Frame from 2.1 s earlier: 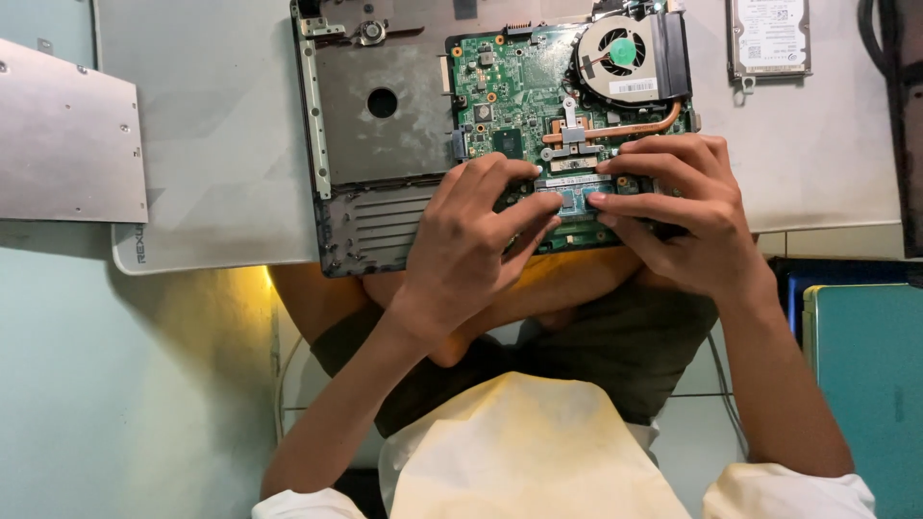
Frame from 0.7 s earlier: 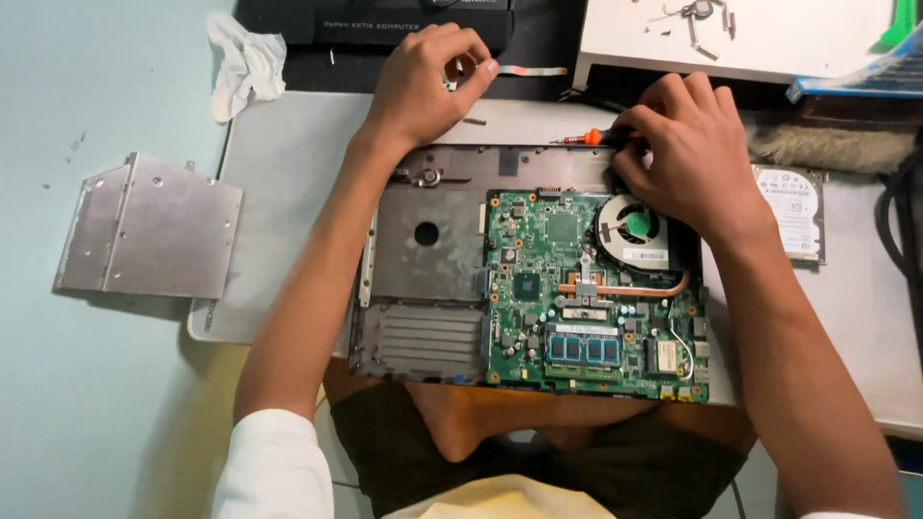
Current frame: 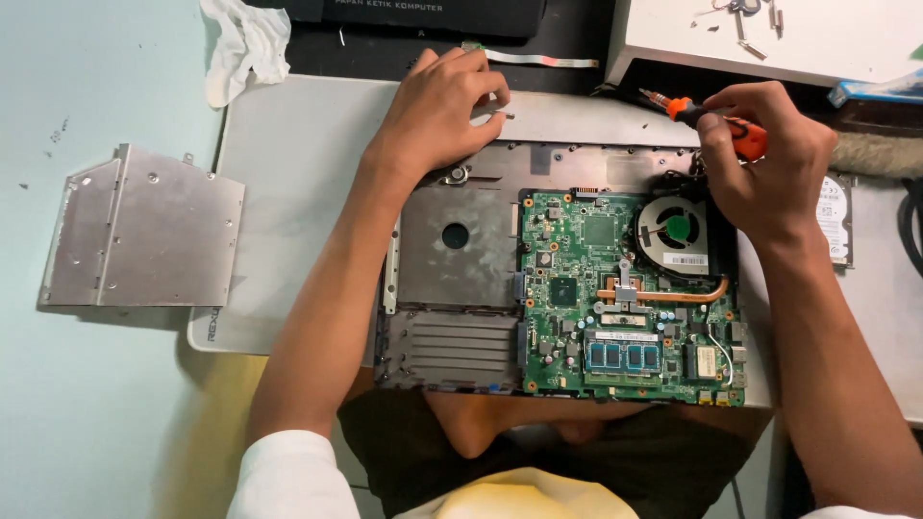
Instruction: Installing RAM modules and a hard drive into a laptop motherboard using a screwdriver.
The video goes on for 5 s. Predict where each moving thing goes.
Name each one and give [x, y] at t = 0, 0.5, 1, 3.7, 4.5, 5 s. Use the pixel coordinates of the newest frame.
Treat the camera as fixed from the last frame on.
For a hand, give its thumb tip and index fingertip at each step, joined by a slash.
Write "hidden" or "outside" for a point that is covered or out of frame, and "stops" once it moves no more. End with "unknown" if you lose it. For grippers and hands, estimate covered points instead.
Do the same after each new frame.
orange and black screwdriver: [707, 121] [765, 114] [791, 112] [770, 150] outside [898, 301]
left hand: [495, 110]/[493, 107] [512, 105]/[516, 99] [510, 106]/[515, 106] [622, 295]/[606, 284] [504, 84]/[486, 99] [501, 50]/[498, 76]
right hand: [711, 118]/[718, 98] [775, 93]/[774, 99] [806, 87]/[807, 82] [748, 126]/[740, 139] outside/[873, 155] [793, 295]/[887, 296]

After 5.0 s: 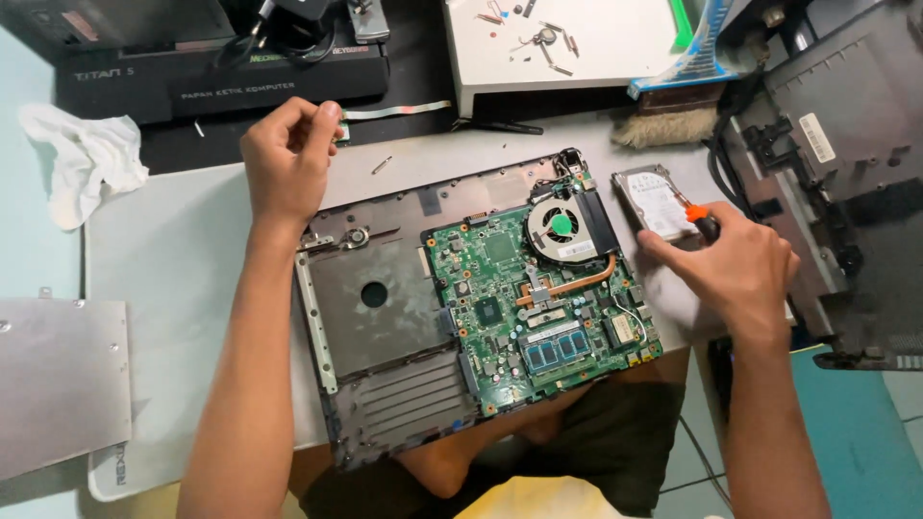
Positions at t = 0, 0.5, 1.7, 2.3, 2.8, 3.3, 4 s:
orange and black screwdriver: [704, 221] [623, 116] [546, 93] [564, 58] [442, 127] [437, 134] [434, 144]
laptop hard drive in metal bracket: [656, 203] [566, 113] [290, 120] [337, 132] [317, 139] [317, 139] [293, 141]
left hand: [331, 110]/[338, 133] [343, 119]/[359, 148] [263, 105]/[282, 102] [331, 114]/[349, 110] [323, 121]/[330, 119] [333, 129]/[315, 124] [239, 115]/[324, 103]
right hand: [643, 240]/[705, 218] [630, 132]/[616, 153] [532, 104]/[521, 80] [538, 49]/[543, 35] [439, 141]/[423, 108] [436, 149]/[417, 116] [432, 155]/[410, 123]

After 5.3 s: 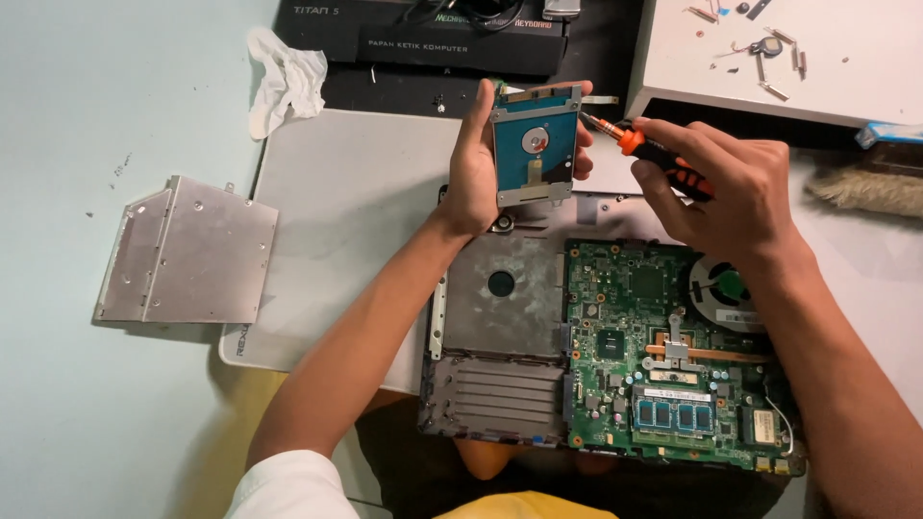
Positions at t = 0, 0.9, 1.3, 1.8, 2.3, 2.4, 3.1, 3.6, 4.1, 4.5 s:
orange and black screwdriver: [653, 154] [676, 132] [685, 175] [726, 148] [726, 149] [725, 149] [721, 150] [722, 149] [719, 151] [756, 146]
laptop hard drive in metal bracket: [535, 146] [527, 107] [601, 155] [628, 174] [630, 176] [630, 176] [628, 180] [630, 180] [627, 183] [650, 160]
left hand: [482, 85]/[584, 86] [571, 143]/[525, 54] [642, 215]/[601, 81] [621, 174]/[634, 131] [607, 154]/[632, 137] [606, 153]/[631, 135] [595, 134]/[620, 156] [586, 140]/[620, 139] [588, 134]/[615, 142] [631, 185]/[613, 101]
right hand: [644, 162]/[638, 123] [677, 150]/[673, 108] [633, 185]/[631, 181] [684, 144]/[688, 170] [681, 145]/[682, 170] [679, 146]/[686, 176] [680, 147]/[674, 169] [679, 143]/[679, 173] [676, 142]/[681, 184] [700, 126]/[690, 153]

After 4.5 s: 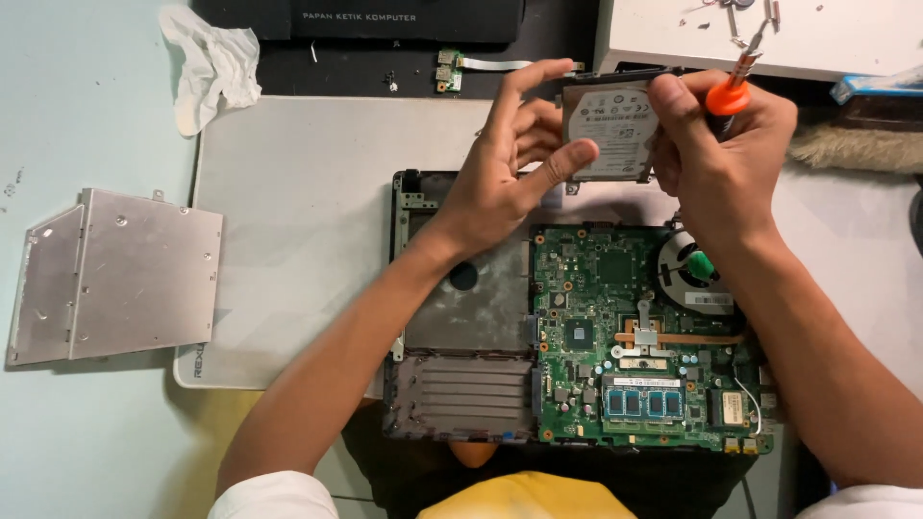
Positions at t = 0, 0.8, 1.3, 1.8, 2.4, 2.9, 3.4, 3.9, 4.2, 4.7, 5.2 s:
orange and black screwdriver: [724, 104] [578, 150] [572, 174] [561, 201] [565, 198] [553, 199] [539, 203] [539, 200] [516, 198] [551, 177] [555, 163]
laptop hard drive in metal bracket: [610, 128] [468, 125] [467, 135] [458, 131] [455, 127] [461, 130] [470, 155] [462, 147] [458, 141] [443, 125] [450, 129]
left hand: [590, 160]/[566, 63] [447, 96]/[530, 32] [435, 108]/[538, 40] [426, 117]/[518, 26] [428, 114]/[509, 20] [454, 133]/[512, 29] [486, 176]/[528, 54] [479, 164]/[511, 34] [469, 151]/[508, 36] [442, 119]/[479, 39] [417, 79]/[482, 44]
right hand: [662, 86]/[654, 116] [565, 173]/[551, 120] [564, 194]/[541, 156] [558, 215]/[539, 193] [564, 216]/[542, 188] [555, 204]/[530, 187] [536, 198]/[528, 208] [529, 208]/[523, 195] [534, 209]/[518, 199] [538, 188]/[557, 151] [571, 137]/[563, 146]

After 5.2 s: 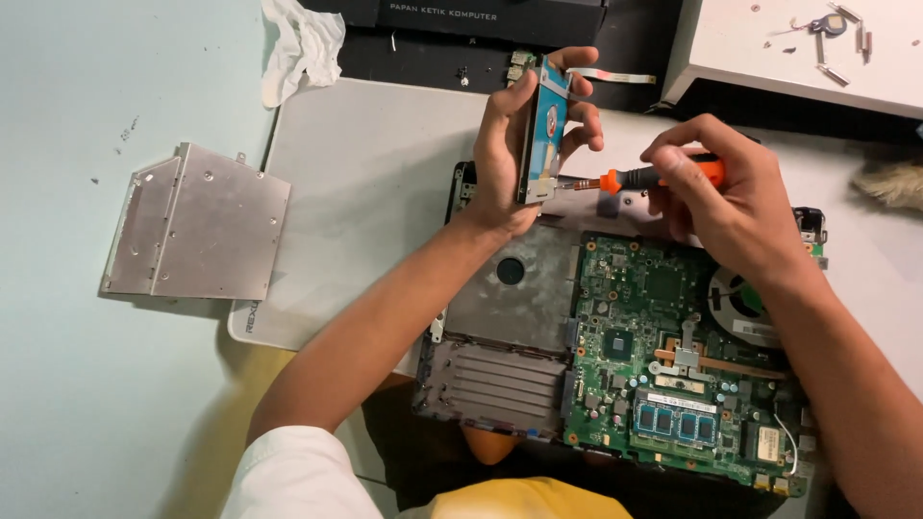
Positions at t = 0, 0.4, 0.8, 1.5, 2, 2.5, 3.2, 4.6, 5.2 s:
orange and black screwdriver: [640, 177] [637, 179] [637, 179] [642, 188] [630, 188] [621, 209] [648, 174] [667, 188] [691, 206]
laptop hard drive in metal bracket: [545, 130] [534, 123] [534, 127] [537, 127] [534, 127] [543, 134] [527, 118] [543, 128] [543, 129]
left hand: [525, 78]/[592, 53] [514, 81]/[573, 47] [519, 86]/[575, 49] [520, 84]/[580, 49] [519, 87]/[577, 49] [528, 89]/[592, 53] [512, 67]/[567, 34] [528, 75]/[594, 52] [532, 78]/[596, 58]
right hand: [663, 154]/[650, 163] [633, 199]/[649, 152] [631, 198]/[654, 137] [626, 212]/[653, 151] [639, 188]/[649, 171] [616, 208]/[626, 168] [662, 163]/[655, 120] [675, 181]/[630, 120] [673, 169]/[672, 222]

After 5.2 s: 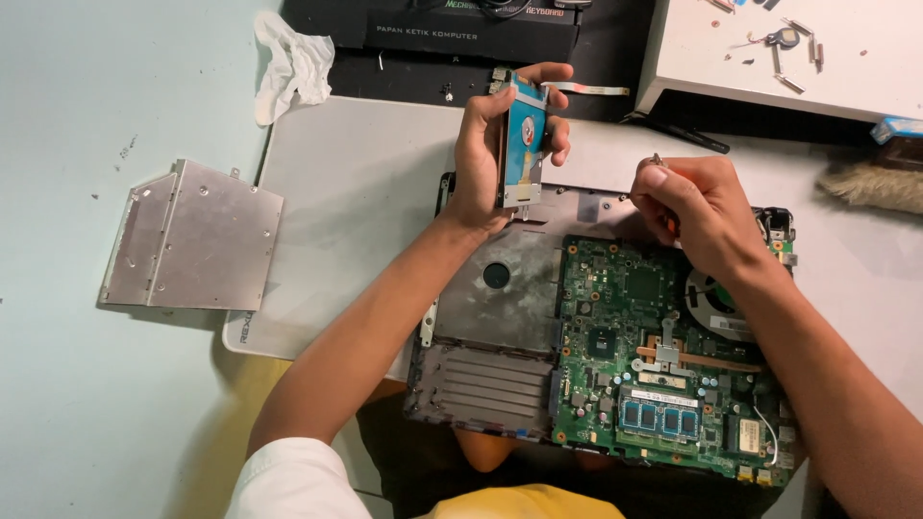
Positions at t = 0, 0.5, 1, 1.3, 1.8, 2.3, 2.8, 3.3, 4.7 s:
orange and black screwdriver: [666, 209] [672, 204] [667, 205] [645, 169] [596, 222] [594, 230] [596, 242] [613, 222] [607, 190]
laptop hard drive in metal bracket: [522, 140] [523, 139] [522, 140] [516, 135] [524, 147] [525, 155] [544, 155] [527, 157] [514, 149]
left hand: [509, 93]/[568, 72] [509, 92]/[568, 70] [507, 91]/[568, 71] [494, 86]/[558, 65] [521, 102]/[579, 73] [532, 121]/[581, 83] [564, 173]/[600, 106] [525, 121]/[569, 73] [515, 112]/[548, 70]
right hand: [647, 173]/[650, 225] [673, 174]/[654, 212] [658, 183]/[651, 215] [639, 198]/[621, 139] [585, 243]/[564, 202] [582, 253]/[559, 214] [571, 251]/[566, 241] [620, 219]/[629, 190] [638, 168]/[617, 171]

